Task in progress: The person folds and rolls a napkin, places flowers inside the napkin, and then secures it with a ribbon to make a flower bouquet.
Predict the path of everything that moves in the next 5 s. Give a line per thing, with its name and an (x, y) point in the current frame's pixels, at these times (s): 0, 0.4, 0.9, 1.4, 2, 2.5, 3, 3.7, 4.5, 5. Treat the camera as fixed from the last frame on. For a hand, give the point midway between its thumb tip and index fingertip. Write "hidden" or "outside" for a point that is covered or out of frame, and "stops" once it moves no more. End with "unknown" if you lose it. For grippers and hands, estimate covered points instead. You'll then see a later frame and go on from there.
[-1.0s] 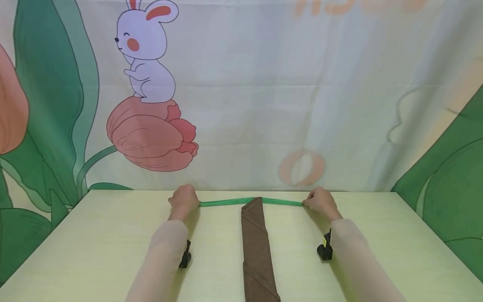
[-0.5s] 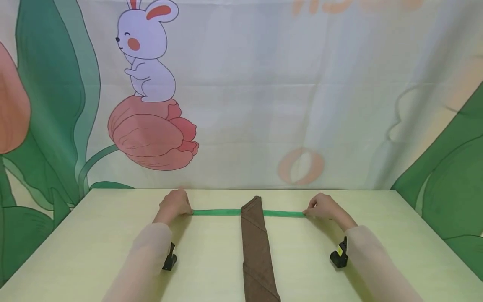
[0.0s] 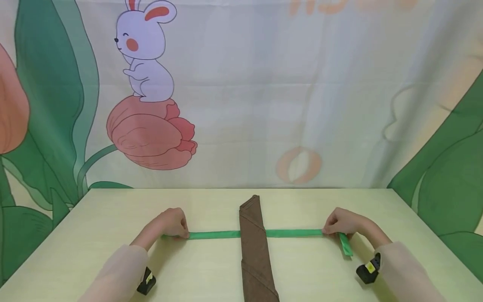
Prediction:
green ribbon: (254, 233) (254, 243) (255, 244) (255, 243) (251, 242) (241, 238) (237, 236) (235, 233) (252, 232) (247, 234)
left hand: (191, 229) (182, 238) (174, 238) (176, 230) (178, 217) (185, 210) (189, 208) (229, 191) (283, 200) (255, 204)
right hand: (317, 226) (328, 238) (337, 234) (332, 224) (286, 199) (227, 205) (213, 214) (272, 217) (306, 225) (288, 218)

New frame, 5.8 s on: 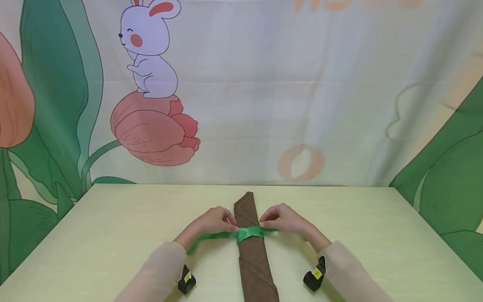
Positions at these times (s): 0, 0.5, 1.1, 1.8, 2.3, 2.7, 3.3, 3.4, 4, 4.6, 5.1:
right hand: (260, 217) (260, 220) (281, 233) (295, 226) (266, 208) (254, 201) (248, 197) (249, 198) (248, 203) (253, 207) (254, 214)

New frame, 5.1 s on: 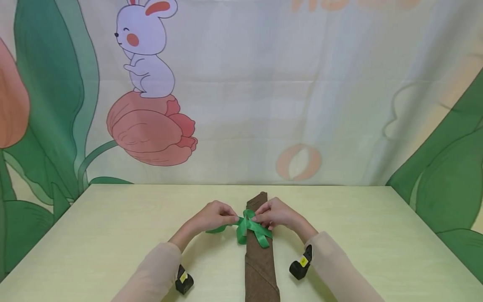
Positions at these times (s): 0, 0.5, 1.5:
right hand: (252, 213) (262, 219) unknown

